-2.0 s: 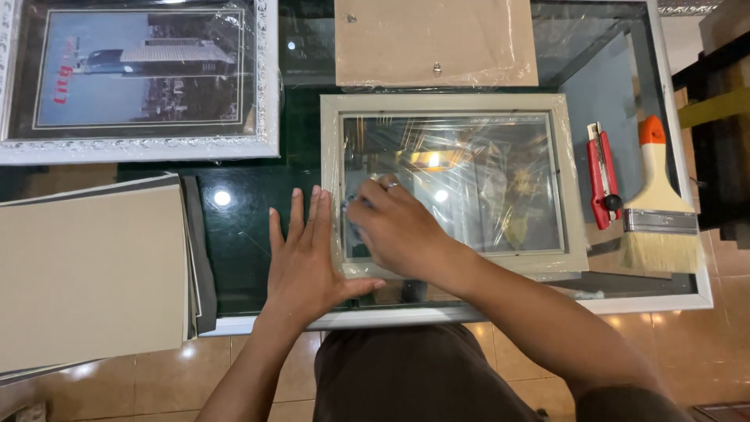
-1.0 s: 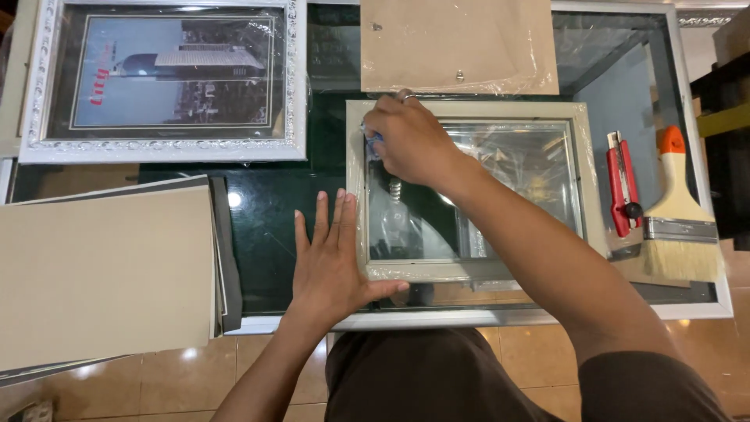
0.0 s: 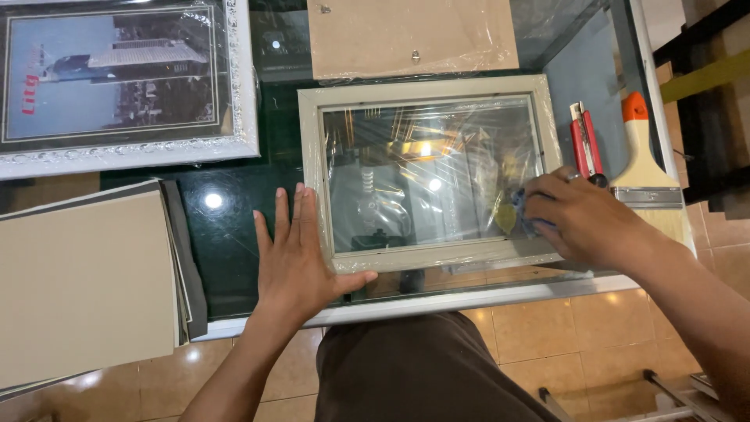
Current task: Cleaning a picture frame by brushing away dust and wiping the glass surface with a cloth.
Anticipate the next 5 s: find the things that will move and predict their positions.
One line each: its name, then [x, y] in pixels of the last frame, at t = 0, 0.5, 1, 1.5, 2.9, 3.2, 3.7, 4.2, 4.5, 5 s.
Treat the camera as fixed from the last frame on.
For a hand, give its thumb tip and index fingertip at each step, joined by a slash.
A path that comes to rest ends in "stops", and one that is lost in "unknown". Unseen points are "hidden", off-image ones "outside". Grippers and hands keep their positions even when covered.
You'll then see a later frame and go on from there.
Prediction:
blue cleaning cloth: [526, 211] [346, 212] [531, 187] [338, 191] [443, 146] [337, 169] [507, 147] [332, 162] [503, 118] [324, 136]
right hand: [537, 224]/[527, 210] [362, 230]/[347, 221] [535, 204]/[530, 190] [361, 204]/[339, 191] [450, 155]/[445, 145] [349, 175]/[340, 164] [505, 165]/[500, 149] [344, 165]/[333, 154] [497, 136]/[494, 123] [326, 138]/[318, 130]

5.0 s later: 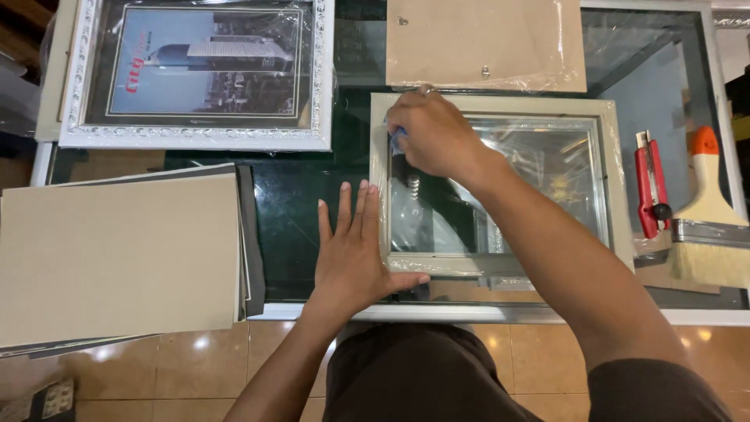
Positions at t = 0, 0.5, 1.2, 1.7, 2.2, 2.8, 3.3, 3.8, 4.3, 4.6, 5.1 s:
blue cleaning cloth: [397, 140] [437, 215] [547, 107] [639, 203] [544, 215] [479, 143] [567, 135] [575, 229] [425, 223] [587, 219] [414, 199]
right hand: [399, 142]/[393, 133] [442, 234]/[433, 221] [551, 114]/[576, 84] [630, 223]/[624, 193] [540, 224]/[541, 207] [482, 153]/[489, 133] [567, 140]/[582, 129] [585, 247]/[572, 232] [444, 243]/[428, 234] [595, 235]/[585, 224] [424, 215]/[413, 209]

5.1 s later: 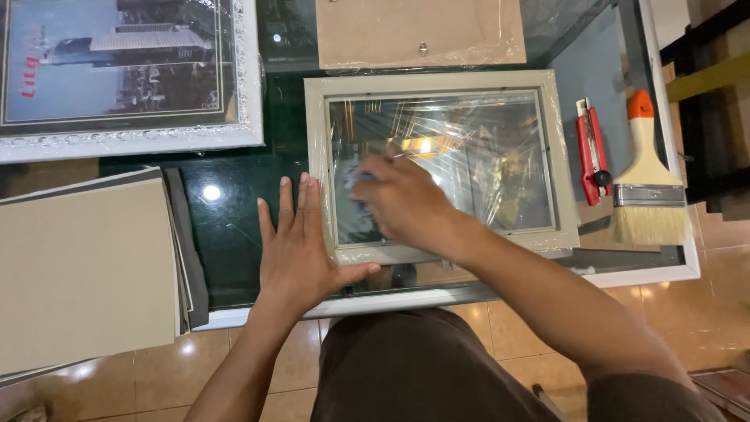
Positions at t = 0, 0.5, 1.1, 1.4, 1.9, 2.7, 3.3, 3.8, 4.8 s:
blue cleaning cloth: [357, 188] [429, 162] [512, 121] [357, 134] [337, 197] [437, 219] [500, 182] [515, 109] [342, 185]
right hand: [370, 203]/[358, 198] [440, 178]/[428, 169] [514, 138]/[505, 123] [370, 144]/[356, 132] [353, 211]/[336, 200] [449, 229]/[435, 216] [503, 190]/[496, 174] [517, 117]/[513, 101] [359, 196]/[345, 182]

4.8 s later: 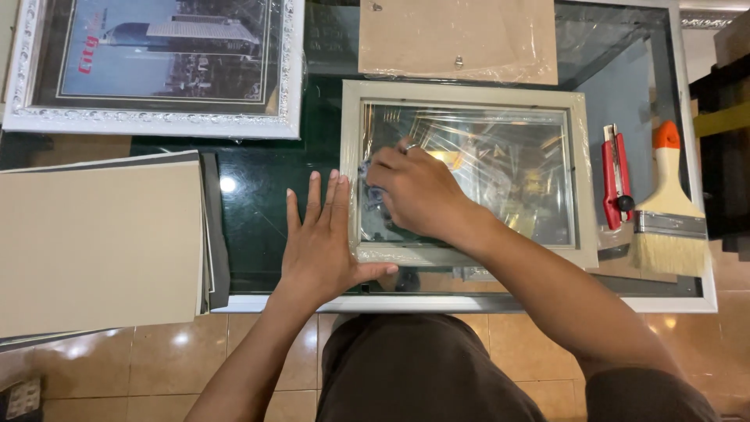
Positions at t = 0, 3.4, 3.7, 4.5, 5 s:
blue cleaning cloth: [373, 185] [423, 225] [421, 223] [426, 191] [392, 127]
left hand: [397, 274]/[338, 179] [410, 241]/[415, 207] [407, 240]/[412, 207] [392, 252]/[341, 180] [395, 256]/[346, 183]

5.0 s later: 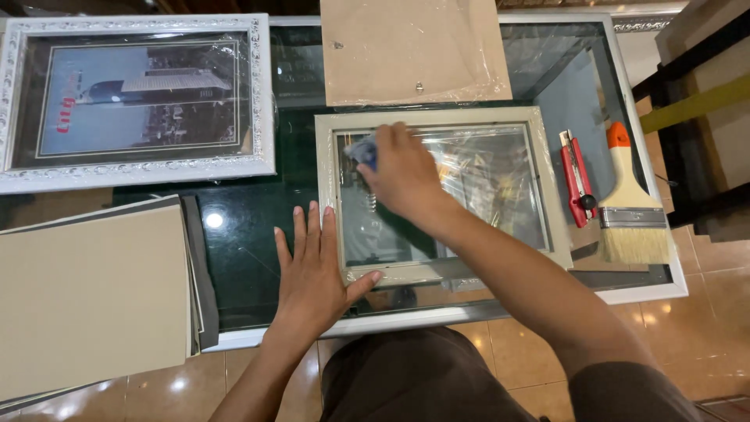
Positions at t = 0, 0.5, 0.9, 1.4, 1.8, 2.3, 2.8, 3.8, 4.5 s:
blue cleaning cloth: [363, 152] [496, 146] [342, 154] [462, 189] [376, 134] [339, 155] [505, 140] [542, 160] [531, 176]
right hand: [370, 169]/[389, 138] [496, 164]/[497, 138] [363, 164]/[341, 143] [463, 204]/[457, 179] [374, 147]/[371, 115] [359, 168]/[346, 143] [512, 155]/[505, 129] [552, 167]/[531, 146] [530, 190]/[515, 169]

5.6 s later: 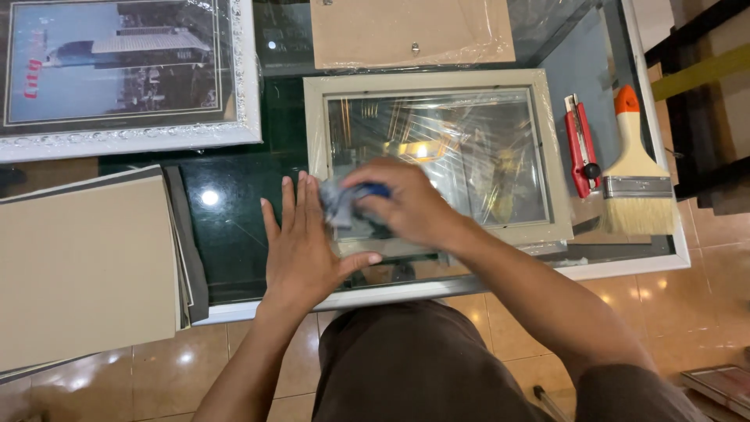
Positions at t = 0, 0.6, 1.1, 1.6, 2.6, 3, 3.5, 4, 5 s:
blue cleaning cloth: [349, 199] [435, 167] [435, 168] [508, 137] [413, 125] [502, 151] [443, 189] [341, 126] [423, 211]
right hand: [371, 215]/[360, 191] [456, 189]/[440, 168] [433, 188]/[430, 167] [495, 149]/[501, 129] [409, 145]/[415, 123] [494, 167]/[491, 145] [455, 215]/[431, 187] [355, 155]/[333, 128] [453, 225]/[413, 226]

